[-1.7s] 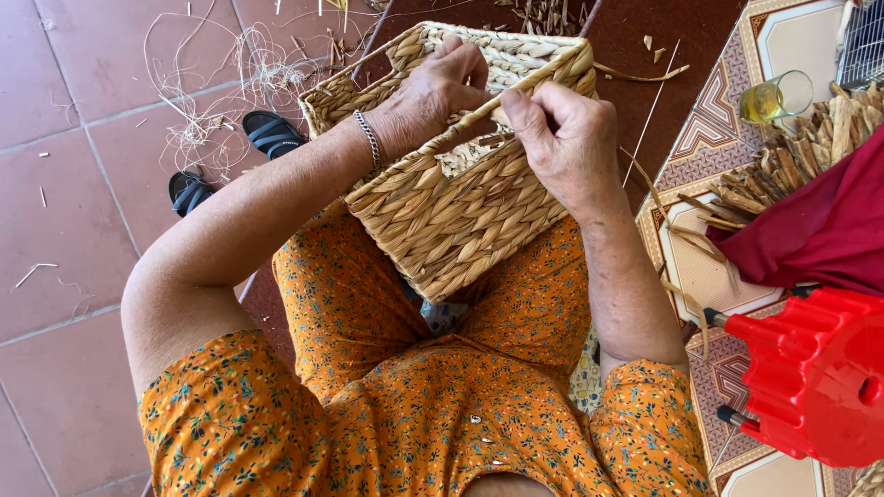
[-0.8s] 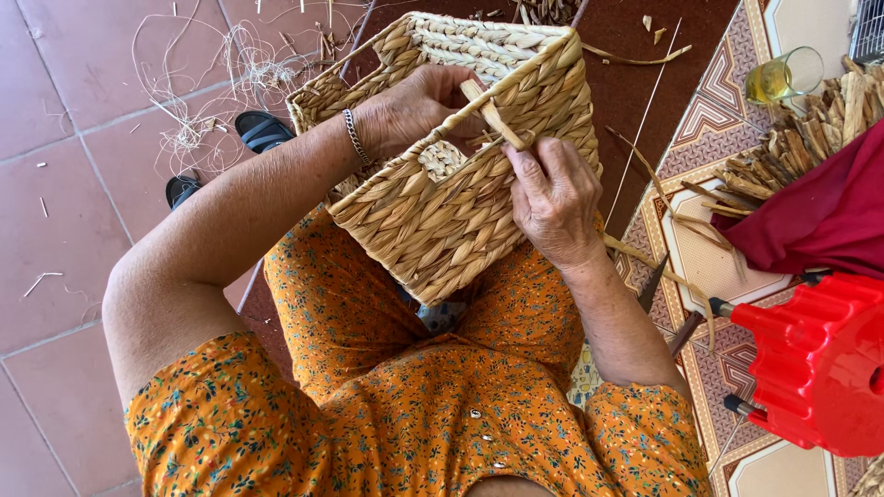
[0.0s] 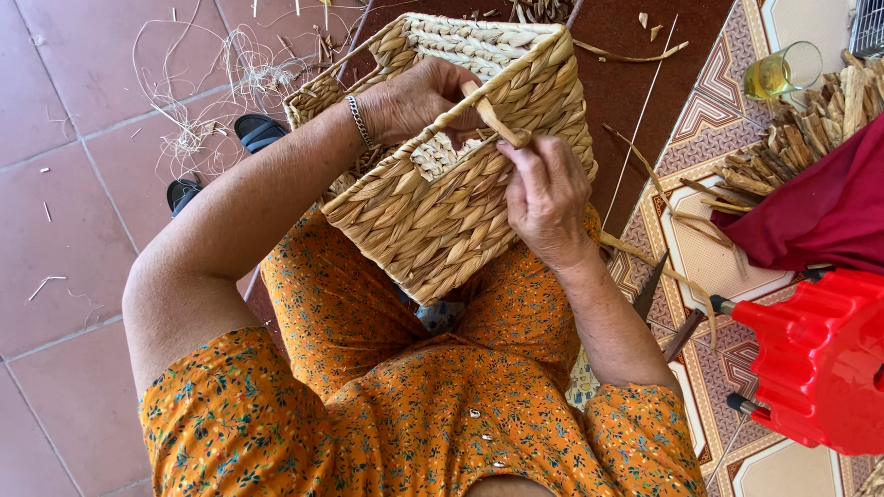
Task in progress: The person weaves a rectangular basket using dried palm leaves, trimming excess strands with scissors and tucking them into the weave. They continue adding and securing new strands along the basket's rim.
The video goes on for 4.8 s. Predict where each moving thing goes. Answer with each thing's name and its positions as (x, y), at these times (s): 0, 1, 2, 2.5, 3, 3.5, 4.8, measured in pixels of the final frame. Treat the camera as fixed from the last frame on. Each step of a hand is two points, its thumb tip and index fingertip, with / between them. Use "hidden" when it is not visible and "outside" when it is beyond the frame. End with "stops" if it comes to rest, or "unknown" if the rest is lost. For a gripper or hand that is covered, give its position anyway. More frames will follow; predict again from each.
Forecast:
woven rectangular basket: (442, 157) (493, 137) stops
dried palm leaf strand: (497, 120) (546, 151) (573, 166) (563, 163) (543, 165) (555, 158) (796, 267)
left hand: (485, 121)/(485, 119) (532, 208)/(540, 175) (533, 207)/(531, 196) (534, 206)/(531, 190) (514, 195)/(519, 186) (519, 193)/(519, 183) (442, 97)/(448, 102)
right hand: (517, 160)/(513, 146) (556, 227)/(561, 214) (554, 200)/(559, 192) (551, 198)/(553, 197) (537, 196)/(536, 197) (539, 190)/(540, 193) (869, 319)/(846, 309)

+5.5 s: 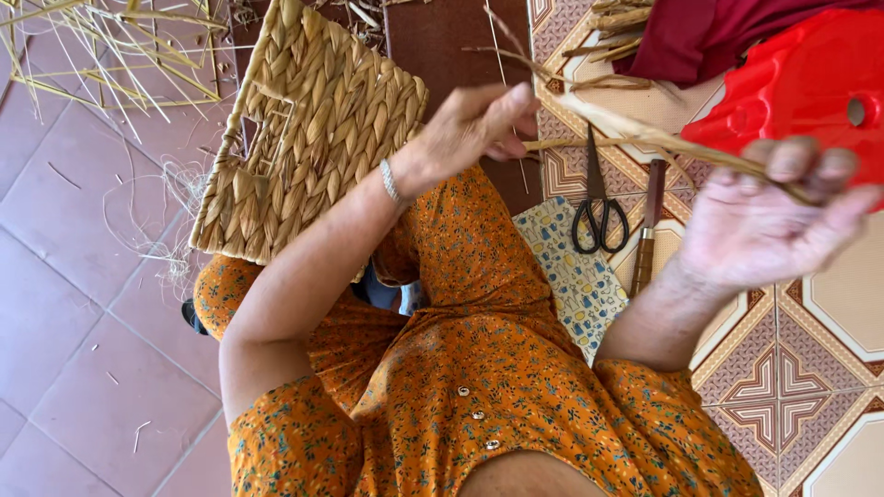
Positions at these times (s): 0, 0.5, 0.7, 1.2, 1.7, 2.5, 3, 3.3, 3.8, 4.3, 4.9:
woven rectangular basket: (307, 131) (307, 131) (307, 131) (307, 131) (307, 131) (307, 131) (307, 131) (307, 131) (307, 131) (307, 131) (318, 169)
dried palm leaf strand: (677, 144) (521, 149) (491, 150) (456, 137) (460, 134) (467, 122) (454, 118) (465, 109) (433, 135) (349, 184) (346, 112)
left hand: (512, 104)/(524, 100) (386, 164)/(394, 150) (352, 166)/(363, 163) (318, 193)/(321, 179) (362, 200)/(359, 189) (368, 183)/(353, 166) (363, 193)/(359, 188) (344, 192)/(339, 192) (339, 203)/(330, 189) (306, 208)/(288, 203) (305, 117)/(296, 114)
right hand: (861, 192)/(805, 184) (601, 127)/(605, 111) (566, 126)/(563, 112) (531, 112)/(531, 79) (480, 132)/(477, 86) (416, 155)/(414, 128) (459, 107)/(446, 99) (513, 79)/(498, 71) (518, 71)/(585, 26) (336, 190)/(342, 185) (322, 111)/(314, 100)

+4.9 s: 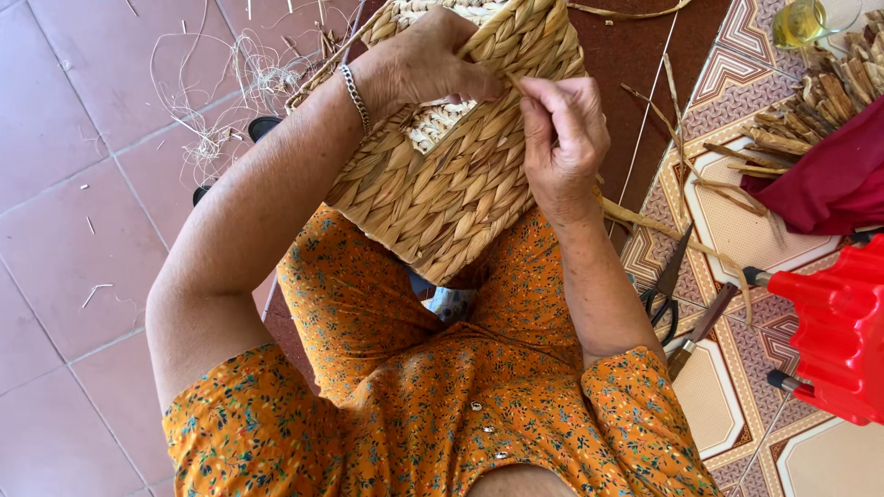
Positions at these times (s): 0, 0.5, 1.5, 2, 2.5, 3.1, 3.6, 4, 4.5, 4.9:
dried palm leaf strand: (546, 110) (544, 122) (536, 103) (549, 106) (556, 84) (554, 104) (558, 89) (547, 86) (563, 95) (537, 74)
left hand: (495, 92)/(483, 83) (476, 90)/(481, 82) (478, 82)/(491, 75) (472, 81)/(482, 77) (492, 81)/(511, 58) (492, 80)/(503, 62) (492, 83)/(504, 61) (497, 80)/(508, 57) (481, 86)/(495, 57) (454, 87)/(472, 79)
right hand: (522, 97)/(526, 84) (515, 104)/(499, 84) (502, 92)/(508, 87) (533, 88)/(537, 92) (549, 88)/(538, 73) (541, 97)/(518, 72) (526, 91)/(513, 69) (533, 84)/(515, 66) (538, 83)/(543, 70) (510, 71)/(517, 61)

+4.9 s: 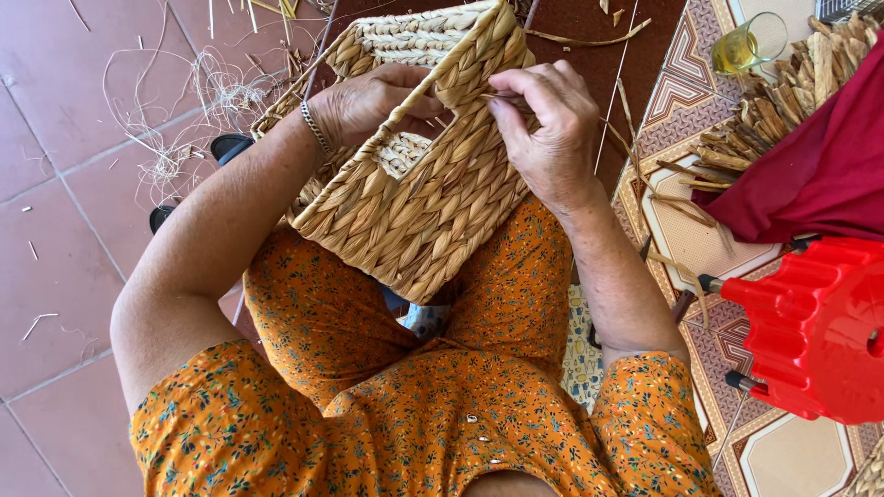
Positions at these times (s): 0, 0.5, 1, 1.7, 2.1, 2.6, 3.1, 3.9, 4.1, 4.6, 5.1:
dried palm leaf strand: (518, 97) (561, 173) (595, 177) (623, 143) (516, 132) (484, 128) (484, 105) (483, 98) stops
left hand: (440, 107)/(456, 101) (448, 106)/(457, 108) (449, 105)/(458, 101) (452, 113)/(458, 112) (450, 120)/(452, 117) (452, 125)/(444, 108) (448, 116)/(452, 112) (450, 96)/(454, 82) (454, 104)/(458, 94) (454, 113)/(462, 99) (458, 112)/(465, 115)
right hand: (493, 93)/(499, 85) (574, 182)/(558, 168) (581, 193)/(585, 156) (638, 161)/(638, 129) (539, 152)/(541, 162) (473, 102)/(484, 122) (498, 64)/(506, 76) (493, 128)/(477, 114) (493, 129)/(478, 116) (497, 137)/(475, 118) (504, 147)/(480, 124)

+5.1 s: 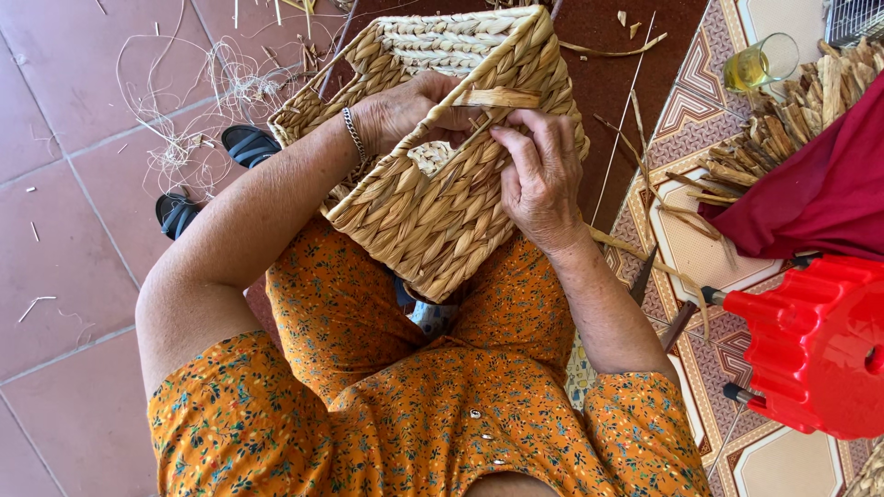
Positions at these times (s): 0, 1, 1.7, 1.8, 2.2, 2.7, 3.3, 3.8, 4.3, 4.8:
woven rectangular basket: (435, 149) (436, 150) (436, 150) (435, 149) (437, 151) (444, 144) stops
dried palm leaf strand: (503, 98) (509, 91) (505, 86) (503, 86) (503, 160) (505, 166) (497, 180) (501, 196) (506, 207) (459, 57)
left hand: (479, 117)/(485, 120) (479, 119)/(484, 112) (482, 118)/(491, 112) (482, 115)/(493, 104) (475, 114)/(485, 98) (476, 126)/(482, 89) (479, 132)/(475, 122) (477, 129)/(468, 124) (491, 174)/(508, 115) (443, 45)/(445, 42)
right hand: (523, 154)/(502, 130) (501, 129)/(510, 127) (503, 123)/(509, 124) (504, 121)/(509, 125) (527, 194)/(531, 202) (560, 165)/(534, 188) (497, 201)/(504, 221) (506, 243)/(509, 260) (529, 225)/(523, 226) (483, 149)/(485, 106)

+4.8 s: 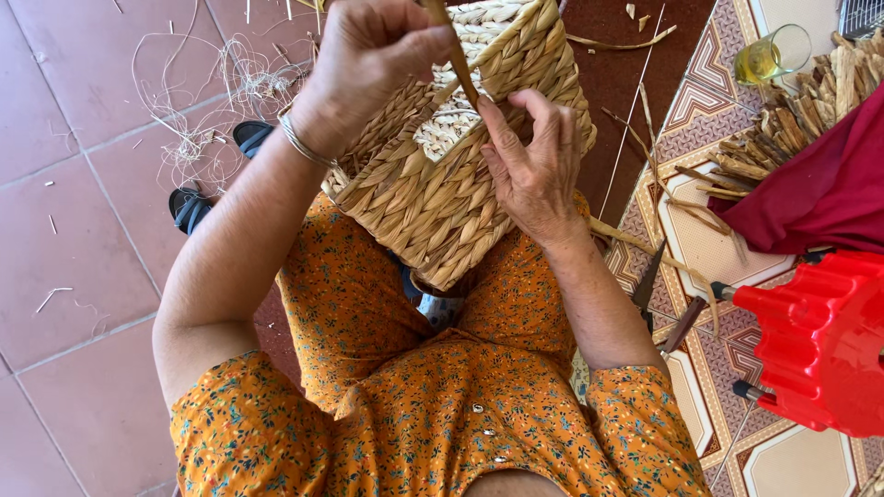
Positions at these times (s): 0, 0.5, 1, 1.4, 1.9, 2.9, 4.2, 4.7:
dried palm leaf strand: (456, 52) (479, 50) (424, 59) (449, 88) (469, 75) (467, 107) (496, 230) (482, 188)
left hand: (439, 41)/(442, 38) (476, 94)/(485, 88) (439, 73)/(441, 82) (433, 75)/(437, 44) (459, 83)/(461, 91) (474, 127)/(483, 119) (469, 221)/(489, 180) (474, 244)/(495, 204)
right hand: (483, 145)/(484, 101) (461, 160)/(480, 104) (479, 174)/(488, 127) (472, 169)/(487, 130) (470, 174)/(487, 133) (481, 155)/(493, 135) (518, 263)/(526, 264) (486, 126)/(473, 119)

